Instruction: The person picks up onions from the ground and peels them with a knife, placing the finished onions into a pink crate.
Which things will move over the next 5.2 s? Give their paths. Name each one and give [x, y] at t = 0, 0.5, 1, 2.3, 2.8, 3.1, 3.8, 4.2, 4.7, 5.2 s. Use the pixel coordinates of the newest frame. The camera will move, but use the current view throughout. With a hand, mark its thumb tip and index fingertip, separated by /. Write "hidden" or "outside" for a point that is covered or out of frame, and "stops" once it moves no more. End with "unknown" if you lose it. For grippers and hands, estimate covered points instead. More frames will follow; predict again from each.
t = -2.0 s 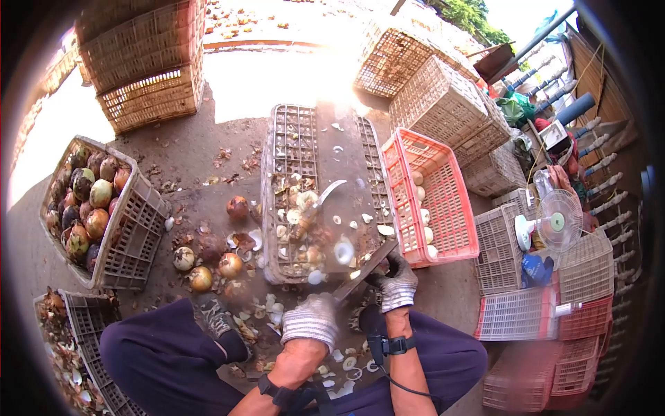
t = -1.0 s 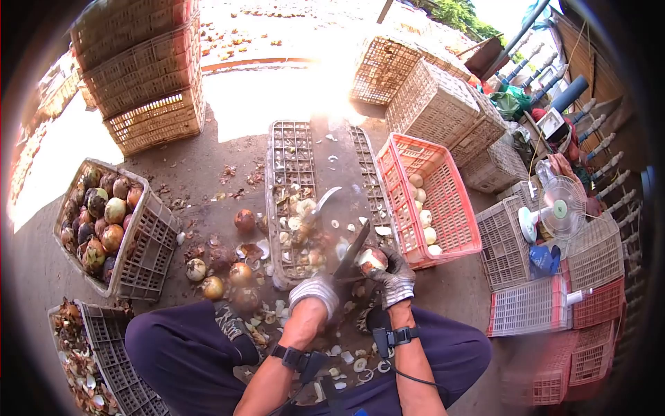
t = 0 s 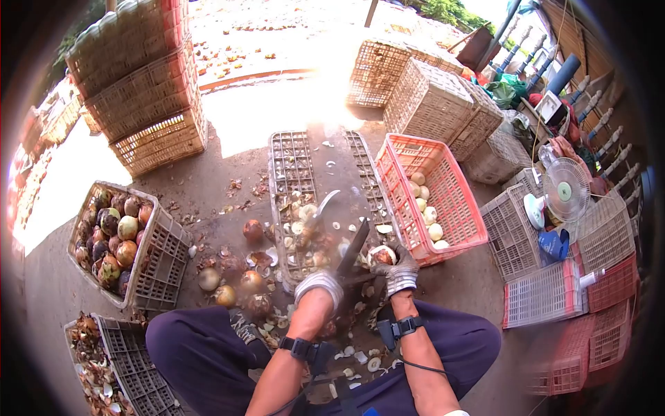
onion: [381, 257] [412, 263] [405, 270] [360, 307] [362, 312] [367, 310] [370, 313] [362, 312] [340, 318] [341, 316]
cleaver with wooden handle: [352, 251] [347, 248] [298, 188] [295, 202] stops
left hand: [337, 295]/[328, 296] [332, 289]/[319, 284] [296, 218]/[285, 221] [356, 315]/[351, 303] [354, 318]/[359, 302] [354, 308]/[358, 293] [303, 303]/[308, 286] [324, 328]/[313, 314] [347, 333]/[337, 309] [350, 329]/[339, 309]
right hand: [374, 267]/[387, 245] [422, 271]/[416, 264] [429, 268]/[412, 262] [367, 300]/[360, 291] [365, 319]/[359, 296] [368, 325]/[363, 296] [376, 325]/[367, 293] [367, 319]/[360, 293] [354, 327]/[344, 307] [349, 318]/[345, 308]

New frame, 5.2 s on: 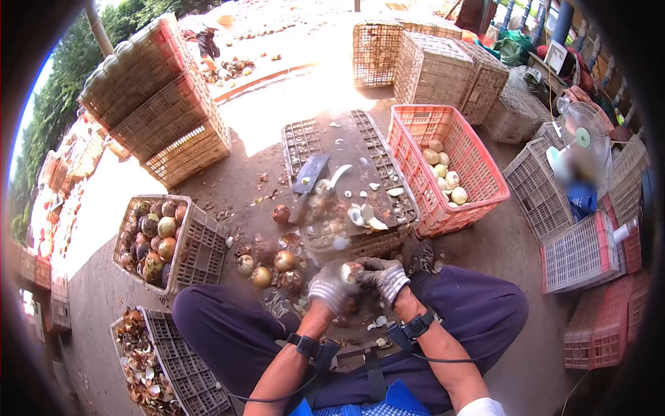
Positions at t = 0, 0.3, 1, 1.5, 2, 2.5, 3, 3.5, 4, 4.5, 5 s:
onion: [352, 274] [354, 273] [352, 275] [354, 269] [355, 272] [359, 277] [358, 271] [362, 260] [374, 254] [382, 253] [399, 251]
left hand: [362, 285]/[352, 267] [362, 287]/[352, 260] [354, 284]/[358, 265] [357, 280]/[354, 260] [347, 263]/[352, 260] [356, 266]/[357, 263] [351, 278]/[350, 268] [360, 273]/[361, 259] [369, 273]/[372, 260] [376, 279]/[378, 267] [335, 212]/[323, 204]
right hand: [358, 273]/[355, 265] [359, 267]/[358, 260] [378, 260]/[377, 255] [367, 286]/[363, 257] [359, 280]/[358, 262] [360, 280]/[362, 262] [358, 278]/[369, 250] [355, 278]/[369, 246] [363, 269]/[382, 238] [369, 267]/[384, 238] [393, 268]/[398, 238]

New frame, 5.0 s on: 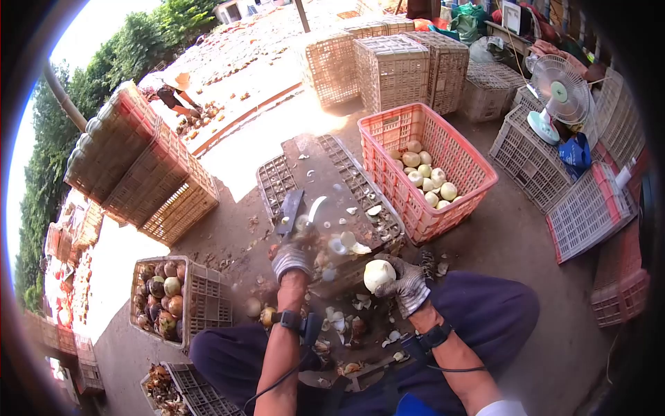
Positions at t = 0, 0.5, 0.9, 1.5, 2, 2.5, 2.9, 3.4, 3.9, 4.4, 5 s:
onion: [379, 276] [386, 274] [387, 286] [382, 307] [380, 298] [381, 296] [389, 285] [385, 284] [387, 276] [403, 260] [399, 265]
curved peeling knife: [313, 211] [315, 213] [332, 249] [358, 292] [357, 293] [357, 299] [365, 304] [357, 284] [367, 289] [369, 304] [352, 296]
left hand: [315, 248]/[303, 241] [310, 243]/[302, 237] [336, 288]/[330, 276] [349, 325]/[349, 313] [355, 330]/[355, 324] [354, 331]/[355, 324] [361, 337]/[361, 329] [356, 317]/[356, 311] [362, 325]/[362, 318] [358, 333]/[355, 327] [355, 329]/[341, 320]
right hand: [375, 294]/[377, 261] [381, 300]/[383, 259] [393, 312]/[380, 269] [393, 324]/[372, 289] [391, 315]/[376, 282] [390, 313]/[377, 282] [401, 293]/[383, 272] [401, 292]/[379, 272] [402, 286]/[383, 267] [419, 259]/[399, 251] [407, 273]/[396, 255]

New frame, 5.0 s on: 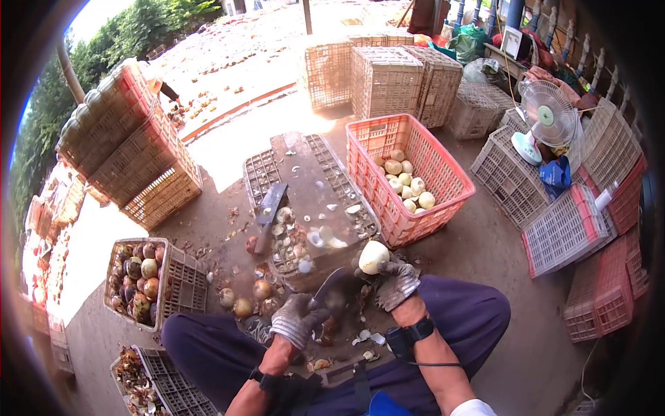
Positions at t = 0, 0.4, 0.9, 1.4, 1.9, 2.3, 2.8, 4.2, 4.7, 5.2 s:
onion: [374, 258] [356, 266] [362, 264] [354, 271] [360, 265] [364, 263] [362, 265] [359, 272] [385, 256] [379, 259]
curved peeling knife: [327, 284] [345, 290] [320, 276] [337, 286] [345, 283] [330, 279] [331, 281] [327, 273] hidden hidden
left hand: [329, 316]/[315, 307] [345, 312]/[336, 302] [337, 300]/[329, 301] [342, 299]/[331, 299] [336, 305]/[327, 297] [326, 307]/[316, 304] [323, 309]/[314, 306] [330, 296]/[321, 294] [305, 279]/[309, 283] [306, 303]/[306, 303]
right hand: [381, 266]/[372, 249] [359, 281]/[353, 274] [353, 282]/[352, 264] [363, 282]/[352, 259] [359, 281]/[362, 252] [360, 284]/[366, 248] [359, 291]/[366, 248] [376, 274]/[354, 266] [403, 259]/[378, 251] [396, 261]/[375, 252]

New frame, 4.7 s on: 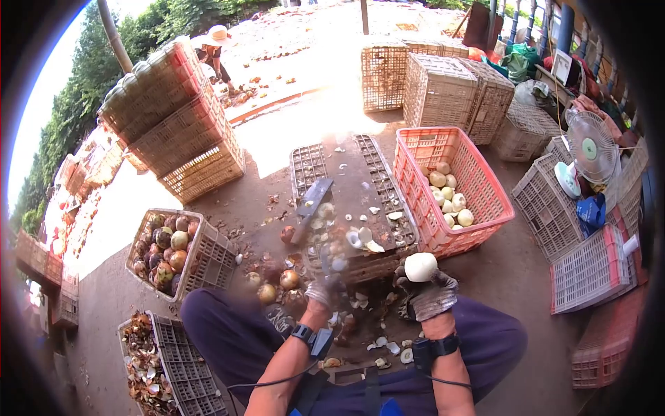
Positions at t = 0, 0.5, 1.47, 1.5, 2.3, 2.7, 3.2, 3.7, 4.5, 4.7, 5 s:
onion: [421, 267] [414, 269] [412, 268] [414, 268] [428, 254] [409, 268] [401, 272] [403, 275] [394, 276] stops
curved peeling knife: hidden hidden [345, 288] [345, 284] [377, 288] [382, 280] [388, 285] [359, 271] [336, 272] [339, 272] [352, 273]
left hand: [337, 277]/[339, 281] [332, 301]/[332, 301] [337, 311]/[330, 306] [337, 307]/[330, 302] [356, 291]/[358, 284] [363, 297]/[362, 289] [368, 301]/[369, 290] [357, 291]/[352, 288] [341, 298]/[338, 294] [339, 297]/[335, 294] [351, 296]/[348, 290]
right hand: [438, 273]/[415, 261] [431, 274]/[411, 262] [427, 273]/[411, 261] [427, 273]/[412, 261] [444, 260]/[431, 250] [399, 292]/[396, 274] [392, 289]/[390, 276] [422, 280]/[405, 266] [384, 292]/[399, 261] [383, 293]/[404, 257] [385, 296]/[403, 257]

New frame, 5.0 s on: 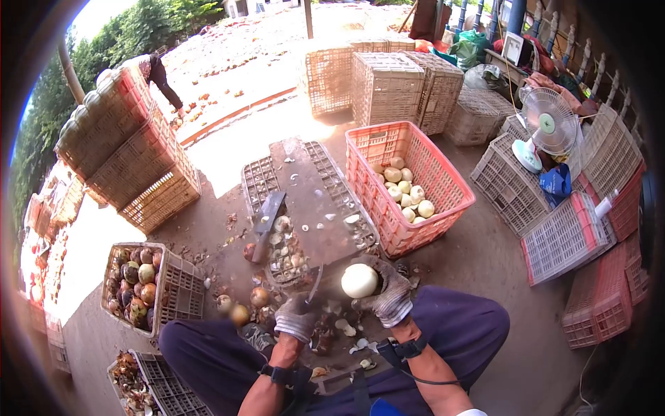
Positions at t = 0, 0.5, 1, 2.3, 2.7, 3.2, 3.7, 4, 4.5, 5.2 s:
onion: [359, 281] [353, 285] [348, 287] [354, 285] [357, 287] [355, 286] [423, 198] hidden hidden hidden
curved peeling knife: [316, 284] [335, 309] [333, 310] [339, 311] [310, 289] [326, 299] [303, 288] [287, 283] [290, 286] [293, 290]
left hand: [318, 307]/[315, 301] [317, 323]/[314, 319] [313, 321]/[311, 320] [321, 328]/[319, 324] [324, 330]/[324, 321] [319, 322]/[316, 317] [314, 319]/[315, 313] [307, 309]/[306, 304] [292, 300]/[296, 297] [292, 312]/[289, 309]
right hand: [351, 304]/[362, 263] [350, 306]/[355, 265] [346, 309]/[349, 269] [355, 308]/[354, 268] [352, 307]/[358, 268] [350, 311]/[357, 269] [424, 202]/[426, 193] [445, 216]/[443, 211] [422, 230]/[419, 219] [372, 263]/[367, 250]

